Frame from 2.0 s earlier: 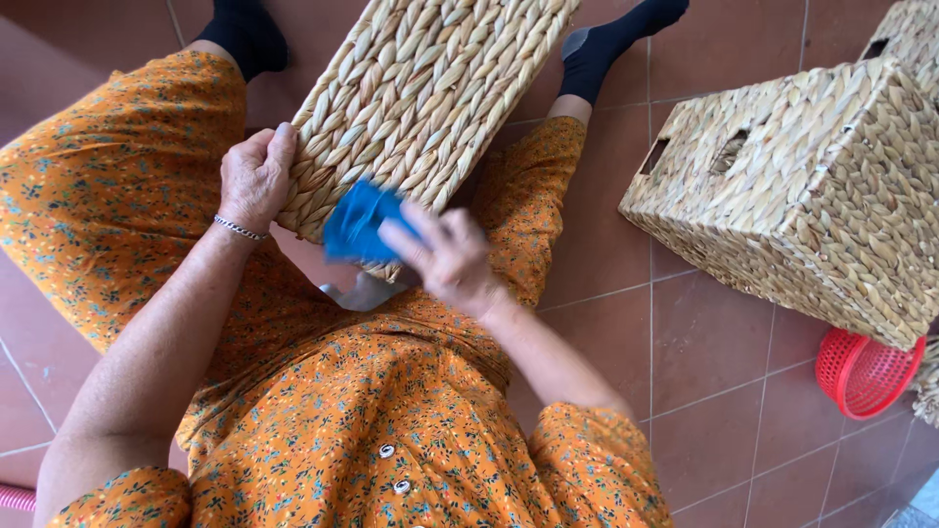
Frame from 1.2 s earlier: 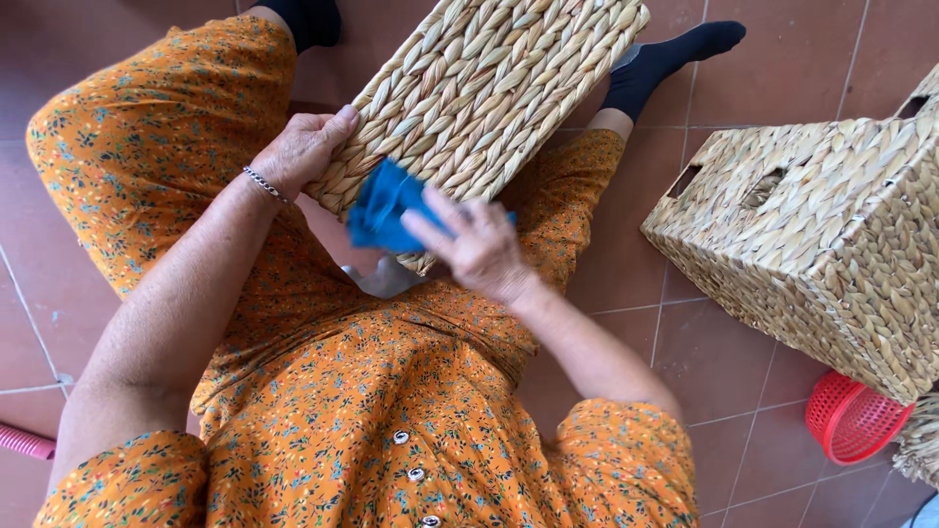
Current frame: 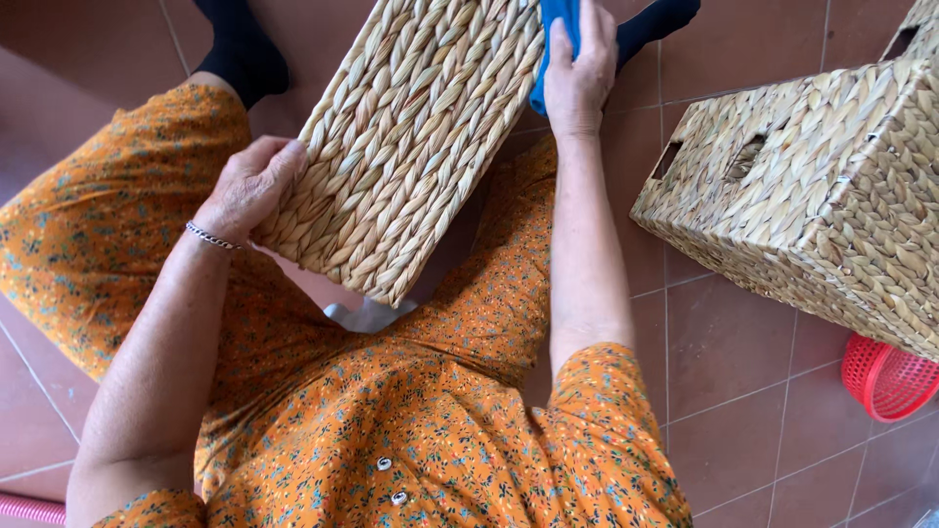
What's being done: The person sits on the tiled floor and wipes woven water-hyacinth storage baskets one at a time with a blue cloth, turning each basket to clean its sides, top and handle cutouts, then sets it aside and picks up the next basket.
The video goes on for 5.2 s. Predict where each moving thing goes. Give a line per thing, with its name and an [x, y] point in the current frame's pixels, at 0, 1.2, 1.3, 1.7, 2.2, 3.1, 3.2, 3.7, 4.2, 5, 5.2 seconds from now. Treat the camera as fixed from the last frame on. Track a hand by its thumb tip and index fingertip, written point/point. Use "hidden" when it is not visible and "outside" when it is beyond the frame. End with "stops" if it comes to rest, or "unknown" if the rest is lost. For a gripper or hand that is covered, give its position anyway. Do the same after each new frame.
woven water-hyacinth basket: [411, 132] [481, 33] [482, 25] [493, 64] [492, 138] [485, 135] [464, 139] [472, 133] [482, 89] [473, 47] [459, 96]
blue cloth: [556, 37] [605, 132] [552, 145] [526, 226] outside outside outside [513, 13] [382, 249] [368, 199] [444, 16]
left hand: [298, 144]/[305, 152] [319, 100]/[375, 94] [324, 118]/[371, 102] [356, 132]/[376, 148] [367, 158]/[372, 184] [374, 152]/[389, 164] [360, 143]/[379, 145] [351, 139]/[371, 118] [339, 121]/[366, 125] [328, 72]/[356, 78] [349, 76]/[370, 73]
right hand: [560, 24]/outside [618, 169]/[636, 118] [566, 196]/[586, 153] [536, 274]/[552, 229] [595, 27]/outside outside [560, 56]/outside [553, 66]/[555, 11] [441, 284]/[400, 256] [440, 237]/[392, 204] [495, 68]/[477, 4]

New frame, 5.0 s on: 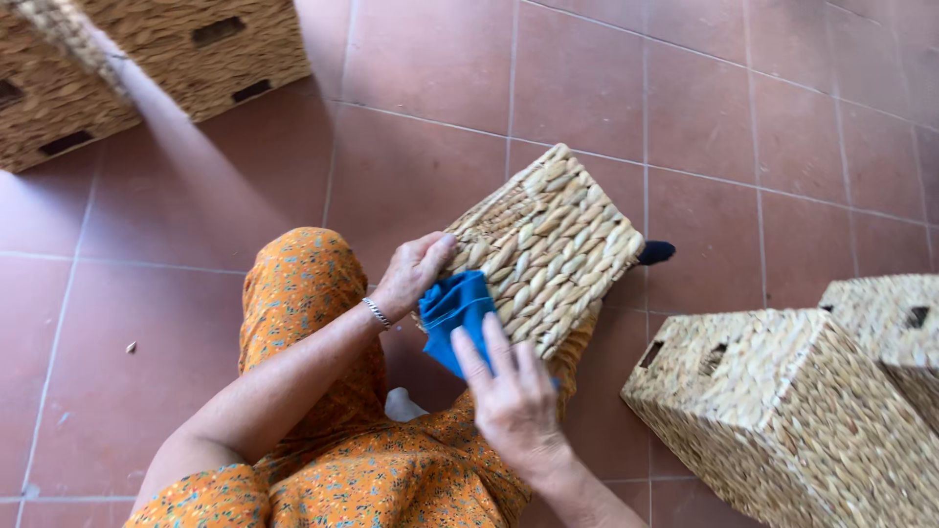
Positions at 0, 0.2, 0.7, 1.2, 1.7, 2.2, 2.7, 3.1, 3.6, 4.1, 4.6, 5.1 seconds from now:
woven water-hyacinth basket: [540, 249] [523, 274] [539, 245] [518, 268] [540, 257] [538, 255] [526, 278] [520, 275] [502, 268] [437, 232] [364, 227] [423, 259]
blue cloth: [458, 315] [531, 229] [466, 295] [605, 165] [506, 261] [493, 271] [602, 213] [452, 356] [591, 227] [508, 347] [500, 307] [560, 302]
left hand: [450, 238]/[458, 246] [461, 244]/[467, 246] [450, 235]/[459, 238] [464, 242]/[471, 241] [460, 247]/[464, 245] [438, 257]/[447, 265] [436, 270]/[448, 269] [423, 263]/[433, 267] [421, 248]/[428, 256] [333, 193]/[336, 213] [215, 222]/[235, 208] [291, 261]/[312, 259]
right hand: [495, 358]/[477, 322] [552, 264]/[553, 229] [500, 344]/[476, 303] [593, 202]/[613, 167] [538, 293]/[532, 256] [509, 312]/[507, 273] [600, 223]/[623, 192] [479, 400]/[474, 362] [585, 256]/[607, 224] [524, 378]/[529, 345] [512, 302]/[515, 295] [557, 306]/[564, 296]

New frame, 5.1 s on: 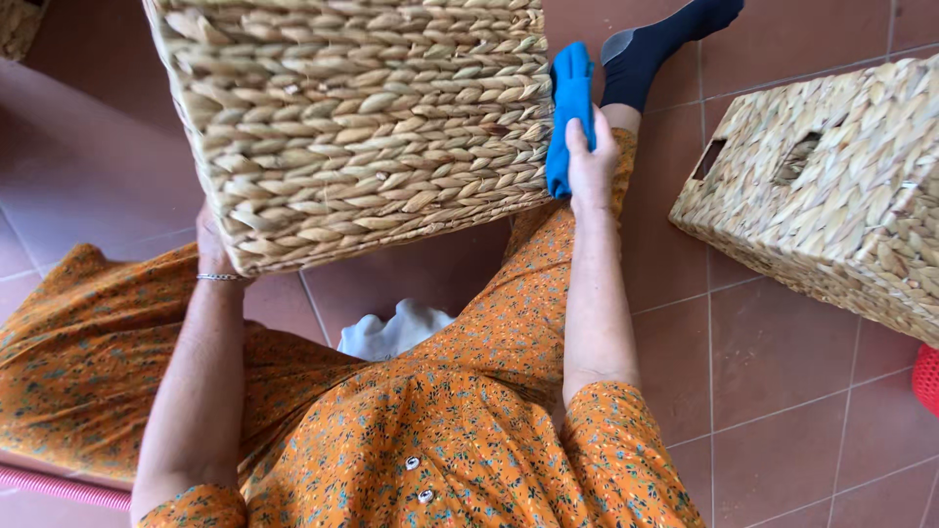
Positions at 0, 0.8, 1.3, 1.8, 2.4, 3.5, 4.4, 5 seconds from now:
woven water-hyacinth basket: [367, 117] [370, 141] [375, 129] [373, 127] [377, 131] [373, 136] [367, 131] [364, 129]
blue cloth: [569, 110] [492, 120] [250, 144] [538, 44] [463, 19] [459, 143] [316, 198] [539, 116]
left hand: [212, 181]/[241, 165] [236, 159]/[212, 124] [228, 152]/[224, 118] [249, 158]/[229, 125] [280, 171]/[213, 131] [219, 154]/[220, 122] stops
right hand: [566, 117]/[574, 97] [492, 173]/[499, 133] [298, 200]/[268, 163] [510, 84]/[531, 47] [478, 64]/[470, 10] [450, 189]/[468, 150] [356, 247]/[351, 211] [503, 162]/[528, 129]

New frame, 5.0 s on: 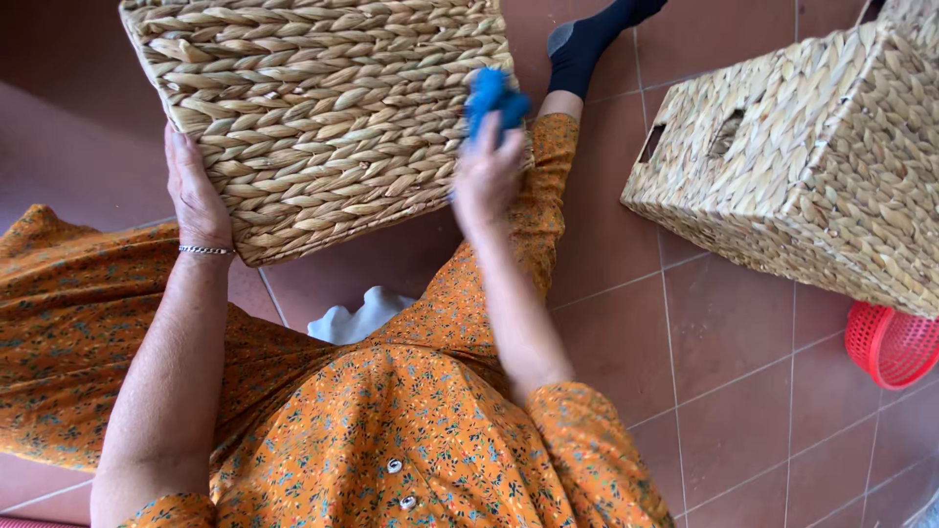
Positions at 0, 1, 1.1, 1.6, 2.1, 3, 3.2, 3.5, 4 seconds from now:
woven water-hyacinth basket: [326, 117] [342, 112] [345, 109] [359, 104] [371, 96] [383, 37] [358, 38] [364, 24] [350, 32]
blue cloth: [494, 103] [337, 96] [216, 148] [491, 34] [520, 14] outside outside [266, 127] hidden
left hand: [174, 136]/[176, 107] [178, 139]/[194, 106] [180, 139]/[196, 110] [175, 102]/[210, 100] [137, 7]/[191, 20] [310, 145]/[238, 115] [351, 183]/[239, 121] [345, 176]/[251, 115] [348, 180]/[245, 110]
right hand: [463, 148]/[485, 116] [353, 149]/[345, 112] [280, 191]/[248, 155] [493, 41]/[505, 2] outside unknown

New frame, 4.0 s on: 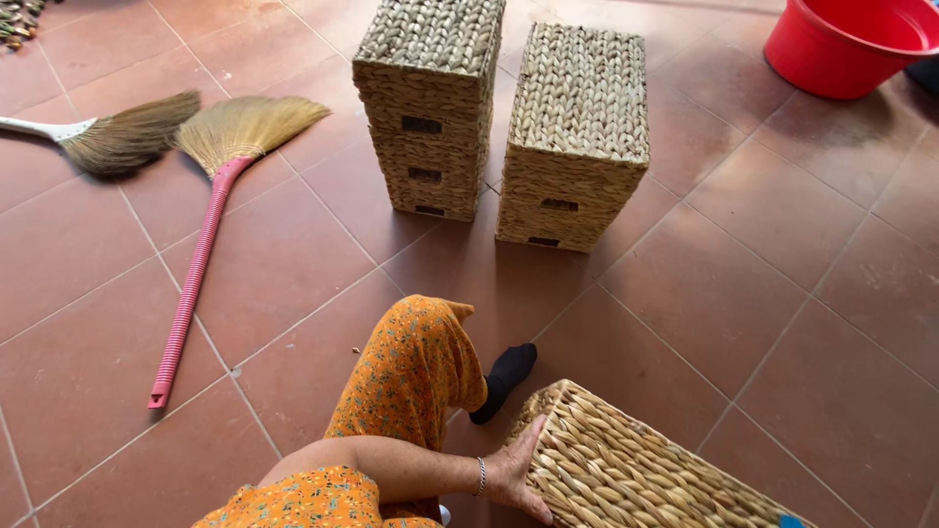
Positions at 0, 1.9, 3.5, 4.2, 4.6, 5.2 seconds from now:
woven water-hyacinth basket: [646, 472] outside [608, 526] outside outside [596, 518]
blue cloth: hidden [596, 471] [654, 506] outside [534, 507] [555, 513]
left hand: [545, 517]/[543, 410] outside/[502, 437] outside/[490, 436] outside/[504, 438] outside/[494, 449] outside/[483, 426]

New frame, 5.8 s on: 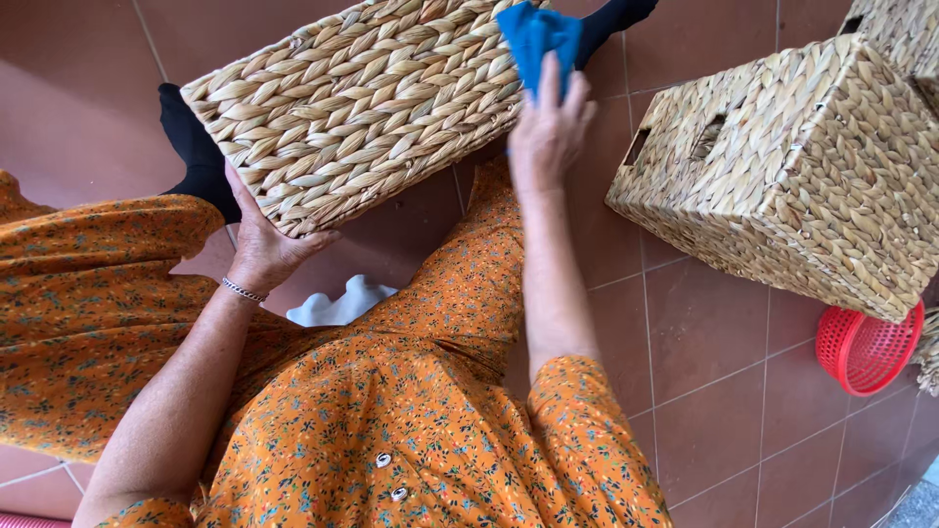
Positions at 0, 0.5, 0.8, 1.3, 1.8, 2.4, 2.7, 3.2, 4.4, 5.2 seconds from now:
woven water-hyacinth basket: [370, 106] [380, 101] [378, 105] [394, 91] [381, 105] [359, 129] [418, 99] [421, 80] [394, 105] [392, 101]
blue cloth: [540, 41] [344, 151] [566, 37] [243, 148] [559, 19] [548, 45] [545, 112] [334, 220] outside outside
left hand: [337, 233]/[229, 155] [335, 236]/[233, 163] [342, 235]/[233, 157] [338, 234]/[254, 170] [268, 154]/[189, 101] [349, 37]/[338, 52] [310, 102]/[315, 101] [252, 162]/[290, 142] [275, 131]/[297, 136] [255, 121]/[276, 126]
right hand: [522, 98]/[540, 57] [400, 177]/[378, 147] [560, 70]/[584, 31] [314, 155]/[277, 131] [565, 32]/outside [562, 68]/[573, 32] [550, 173]/[592, 114] [382, 279]/[375, 219] outside outside

